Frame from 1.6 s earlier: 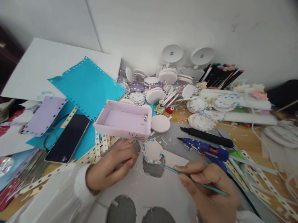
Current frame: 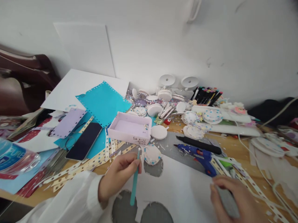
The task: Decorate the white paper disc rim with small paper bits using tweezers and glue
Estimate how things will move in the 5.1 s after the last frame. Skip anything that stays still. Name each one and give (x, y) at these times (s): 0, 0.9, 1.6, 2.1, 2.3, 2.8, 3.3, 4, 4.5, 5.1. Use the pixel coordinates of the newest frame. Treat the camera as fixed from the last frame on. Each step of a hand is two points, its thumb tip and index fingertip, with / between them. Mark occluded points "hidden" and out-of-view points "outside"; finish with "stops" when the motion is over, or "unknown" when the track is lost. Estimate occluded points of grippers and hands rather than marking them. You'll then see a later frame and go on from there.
teal tweezers: (136, 178) (133, 173) (137, 171) (137, 173) (137, 174) (136, 175) (136, 172) (138, 173) (139, 179) (158, 190)
blue hot glue gun: (198, 155) hidden (185, 166) (183, 164) (183, 165) (183, 164) (183, 165) (200, 150) (202, 152) (202, 152)
left hand: (141, 159)/(138, 175) (146, 158)/(135, 173) (148, 163)/(135, 172) (149, 167)/(135, 172) (148, 166)/(135, 171) (148, 168)/(135, 173) (148, 165)/(135, 172) (148, 161)/(138, 177) (145, 162)/(147, 179) (158, 171)/(148, 183)

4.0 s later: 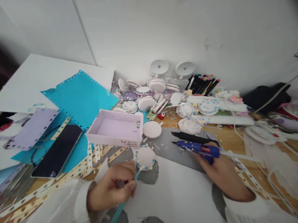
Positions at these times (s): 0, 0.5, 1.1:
teal tweezers: (126, 197) (127, 205) (153, 219)
left hand: (138, 180)/(127, 198) (135, 180)/(138, 202) (152, 189)/(140, 210)
right hand: (197, 152)/(200, 151) (228, 179)/(230, 168) (159, 216)/(149, 219)

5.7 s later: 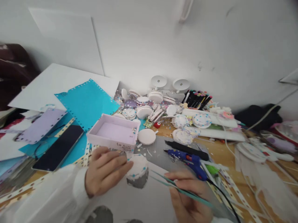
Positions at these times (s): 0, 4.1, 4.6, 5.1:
teal tweezers: (183, 190) hidden (139, 192) (135, 188)
white paper disc with decorated rim: (137, 167) (143, 162) stops
left hand: (124, 163)/(130, 164) (123, 193)/(125, 195) (125, 170)/(124, 173) (124, 165)/(129, 170)

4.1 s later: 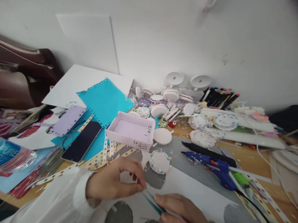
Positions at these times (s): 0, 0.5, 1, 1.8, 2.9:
teal tweezers: hidden (162, 190) (155, 186) (169, 205) (168, 188)
left hand: (145, 189)/(147, 191) (145, 167)/(144, 169) (143, 161)/(148, 167) (122, 145)/(126, 145) (135, 148)/(137, 147)

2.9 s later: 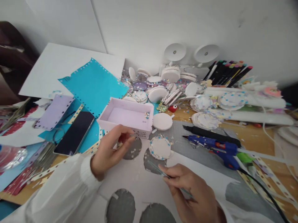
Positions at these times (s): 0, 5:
teal tweezers: (169, 178) (152, 204)
left hand: (131, 138)/(132, 137) (164, 210)/outside
right hand: (170, 181)/(167, 185) outside/(146, 219)

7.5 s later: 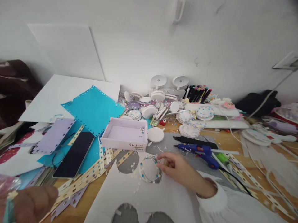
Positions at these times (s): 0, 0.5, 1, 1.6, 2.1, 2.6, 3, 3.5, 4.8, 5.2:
teal tweezers: hidden hidden (128, 186) (134, 189) (139, 187) (140, 188) (141, 188) (140, 189) (146, 216) hidden
blue hot glue gun: (199, 152) (199, 152) (199, 152) (209, 150) (185, 165) (181, 165) (181, 164) (179, 163) (203, 154) (203, 154)
right hand: (159, 164)/(159, 162) (163, 163)/(162, 159) (203, 164)/(209, 156) (195, 156)/(204, 156) (179, 171)/(181, 164) (176, 171)/(177, 164) (176, 170)/(176, 164) (176, 169)/(176, 163) (204, 199)/(210, 201) (169, 217)/(163, 221)

